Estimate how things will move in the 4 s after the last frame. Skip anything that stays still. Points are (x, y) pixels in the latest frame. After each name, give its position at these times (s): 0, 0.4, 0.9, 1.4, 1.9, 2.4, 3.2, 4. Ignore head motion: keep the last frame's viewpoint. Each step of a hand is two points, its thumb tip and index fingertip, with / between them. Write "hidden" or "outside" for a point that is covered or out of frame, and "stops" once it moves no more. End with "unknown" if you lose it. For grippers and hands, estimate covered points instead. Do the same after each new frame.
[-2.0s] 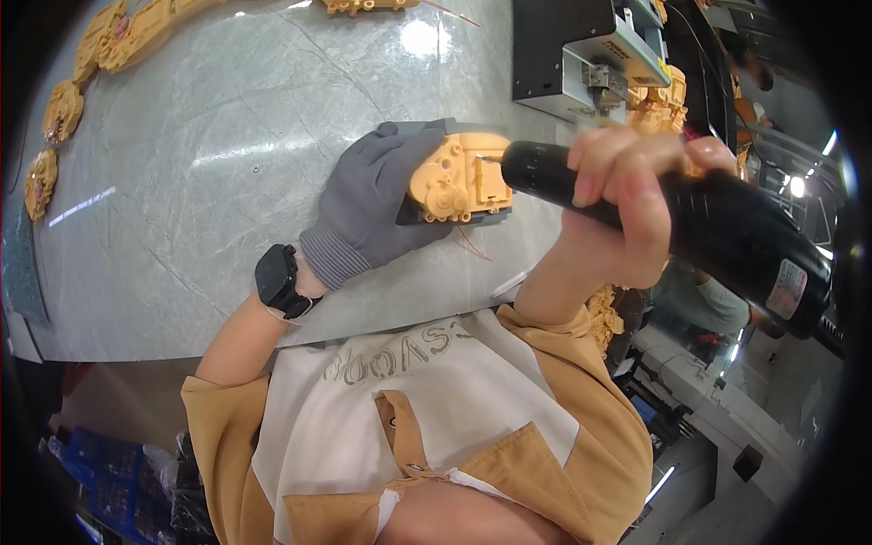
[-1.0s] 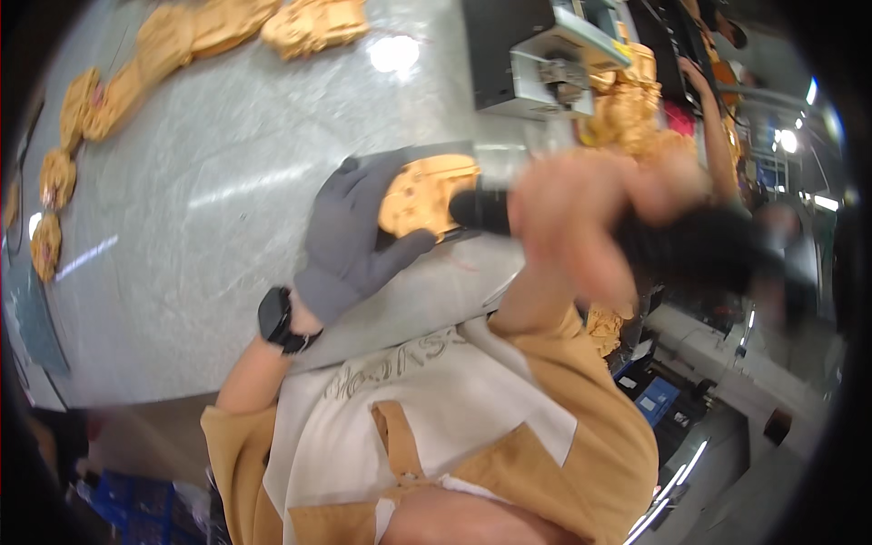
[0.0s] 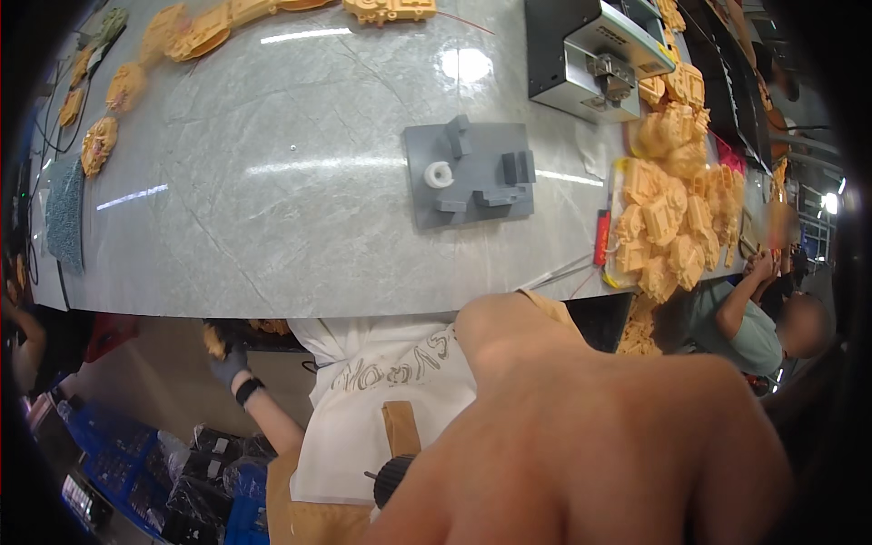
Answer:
black electric screwdriver: (392, 481) (361, 487) (391, 474) (449, 466) (428, 481) (435, 484) (436, 465) (441, 454)
orange plastic gearbox housing: (98, 144) (98, 144) (111, 145) (90, 142) (503, 156) (477, 156) (519, 148) (564, 163)
left hand: (237, 322)/(227, 266) (117, 149)/(84, 137) (122, 147)/(91, 140) (114, 137)/(95, 134) (510, 183)/(509, 86) (443, 208)/(435, 121) (515, 154)/(522, 96) (586, 160)/(600, 96)
right hand: (546, 515)/(557, 518) (525, 528)/(537, 534) (543, 521)/(555, 526) (560, 502)/(575, 506) (537, 519)/(552, 524) (539, 508)/(555, 515) (558, 501)/(577, 508) (550, 497)/(570, 505)

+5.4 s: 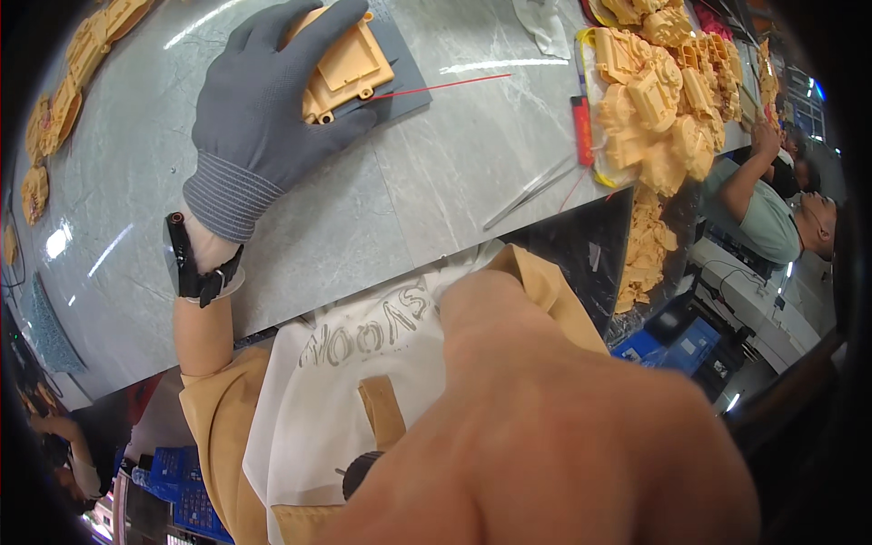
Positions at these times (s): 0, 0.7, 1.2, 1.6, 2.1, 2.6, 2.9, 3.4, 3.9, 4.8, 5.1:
black electric screwdriver: (361, 474) (487, 487) (584, 404) (555, 430) (394, 475) (382, 489) (629, 312) hidden hidden outside outside
orange plastic gearbox housing: (338, 65) (336, 66) (342, 60) (333, 63) (338, 64) (335, 63) (287, 79) (350, 60) (344, 60) (359, 59) (363, 60)
left hand: (348, 106)/outside (358, 107)/(368, 4) (359, 106)/(368, 3) (350, 108)/(349, 8) (348, 103)/(355, 0) (343, 103)/(344, 1) (323, 121)/(239, 5) (359, 122)/(310, 19) (359, 121)/(302, 17) (367, 127)/(320, 17) (363, 130)/(321, 16)
right hand: (514, 502)/(531, 528) (630, 529)/outside (643, 514)/(674, 541) (666, 511)/(700, 538) (517, 518)/outside (491, 522)/outside (615, 442)/(701, 464) unknown

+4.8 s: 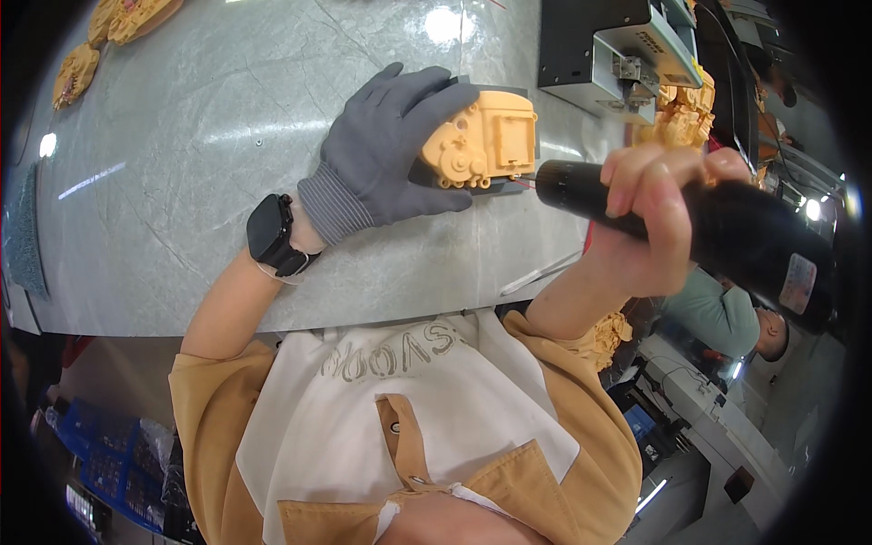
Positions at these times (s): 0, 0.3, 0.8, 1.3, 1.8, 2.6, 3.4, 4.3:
black electric screwdriver: (688, 225) (677, 205) (741, 231) (722, 240) (651, 246) (642, 224) (650, 220) (656, 216)
left hand: (455, 192)/(472, 91) (450, 193)/(471, 90) (455, 194)/(466, 89) (455, 197)/(471, 91) (463, 190)/(478, 88) (468, 189)/(475, 87) (470, 180)/(476, 94) (464, 178)/(473, 97)
right hand: (663, 177)/(729, 140) (643, 161)/(707, 140) (767, 209)/(793, 194) (728, 207)/(772, 189) (664, 267)/(735, 199) (651, 225)/(715, 160) (676, 226)/(722, 160) (680, 211)/(732, 156)

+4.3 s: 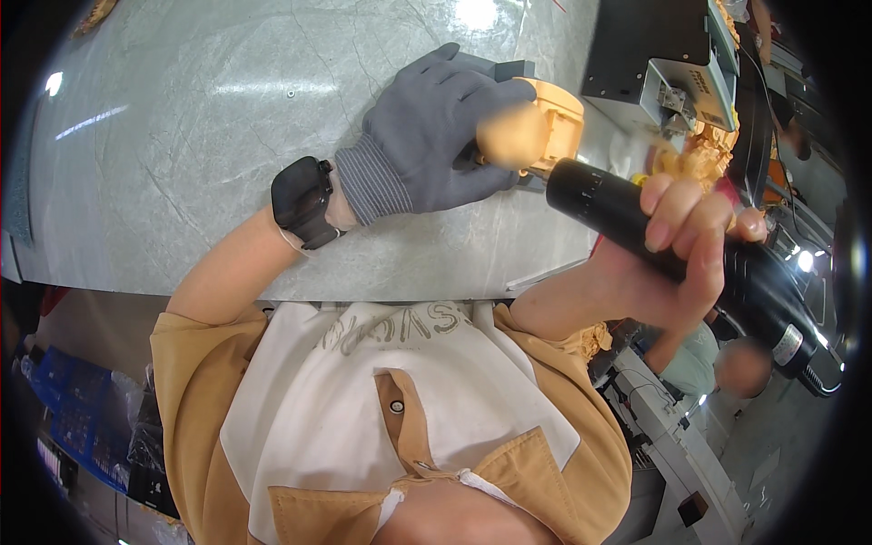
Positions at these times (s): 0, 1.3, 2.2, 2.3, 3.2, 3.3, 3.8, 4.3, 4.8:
black electric screwdriver: (691, 249) (685, 244) (683, 245) (683, 245) (687, 233) (687, 229) (702, 332) (634, 474) (773, 183)
orange plastic gearbox housing: (531, 127) (531, 127) (532, 128) (532, 128) (533, 125) (532, 125) (541, 134) (513, 122) (522, 121)
left hand: (501, 169)/(531, 92) (509, 174)/(535, 91) (506, 172)/(534, 93) (506, 172)/(534, 93) (507, 176)/(537, 91) (502, 176)/(534, 94) (509, 164)/(546, 85) (482, 164)/(514, 85) (493, 162)/(524, 83)
right hand: (713, 251)/(765, 215) (705, 237)/(757, 197) (714, 256)/(762, 196) (700, 248)/(757, 196) (675, 210)/(737, 165) (665, 201)/(728, 160) (701, 366)/(781, 337) (715, 398)/(749, 379) (786, 144)/(796, 157)

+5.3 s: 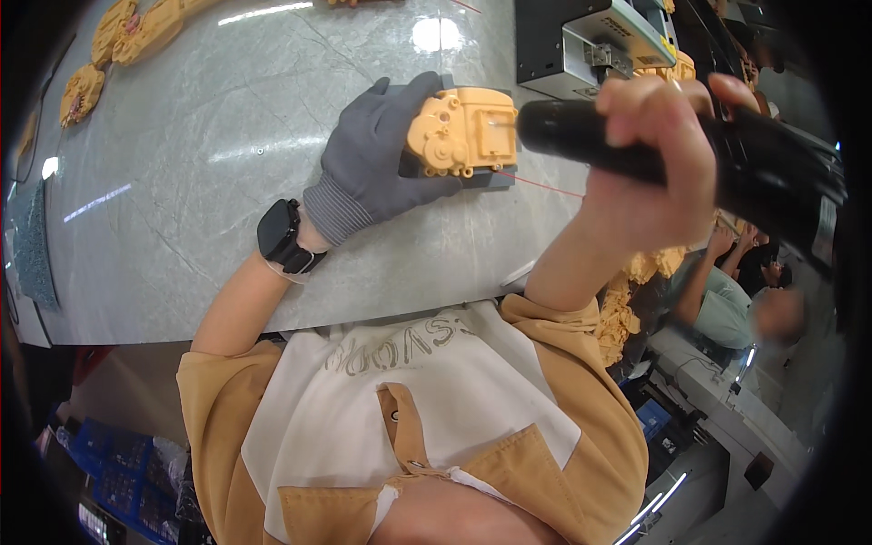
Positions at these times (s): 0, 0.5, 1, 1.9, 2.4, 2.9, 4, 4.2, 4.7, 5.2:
black electric screwdriver: (681, 150) (642, 70) (632, 55) (708, 253) (670, 242) (663, 237) (643, 247) (644, 250) (709, 383) (747, 459)
orange plastic gearbox housing: (462, 132) (468, 141) (470, 138) (464, 135) (145, 375) hidden hidden hidden hidden hidden
orange plastic gearbox housing: (80, 94) (80, 94) (80, 94) (80, 94) (80, 94) (80, 94) (491, 137) (487, 148) (471, 130) (453, 138)
left hand: (447, 177)/(442, 81) (451, 182)/(455, 90) (452, 179)/(460, 85) (458, 173)/(433, 89) (137, 394)/(137, 357) unknown
right hand: (667, 97)/(703, 50) (574, 22)/outside (559, 8)/outside (738, 268)/(776, 236) (679, 220)/(699, 200) (678, 218)/(694, 195) (637, 225)/(654, 209) (638, 229)/(659, 209) (705, 454)/(735, 454) (577, 522)/outside

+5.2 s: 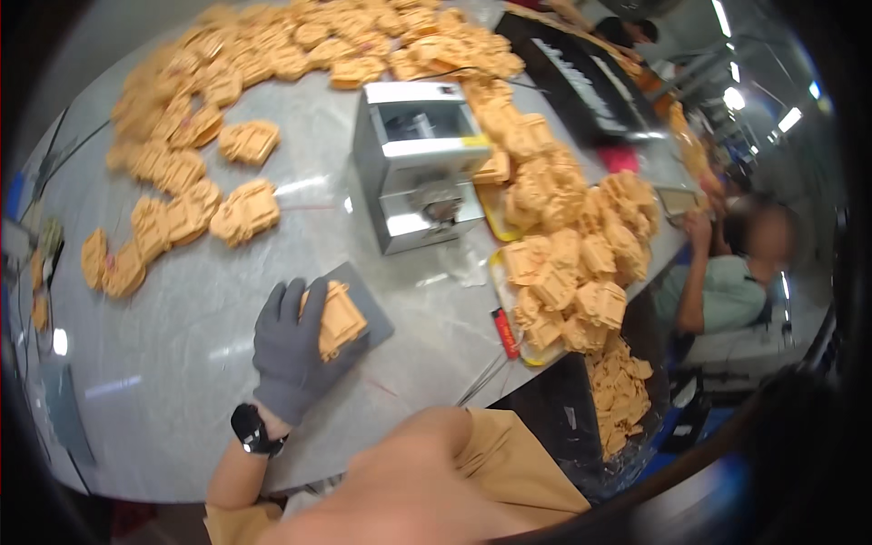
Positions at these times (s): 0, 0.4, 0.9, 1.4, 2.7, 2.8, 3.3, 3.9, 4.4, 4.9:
black electric screwdriver: (688, 501) (500, 438) (571, 156) (551, 273) (462, 338) (459, 337) (429, 333) (492, 323) (452, 325) (452, 333)
orange plastic gearbox housing: (334, 317) (327, 315) (342, 328) (347, 328) stops
left hand: (347, 336)/(311, 280) (352, 343)/(322, 279) (363, 360)/(341, 289) (366, 360)/(330, 289) (370, 363)/(330, 293) stops
right hand: outside (471, 498)/(471, 468) (530, 124)/(559, 97) (505, 245)/(540, 190) (424, 325)/(453, 254) (421, 324)/(447, 254) (367, 326)/(408, 279) (477, 313)/(504, 228) (433, 322)/(456, 244) (439, 330)/(466, 252)

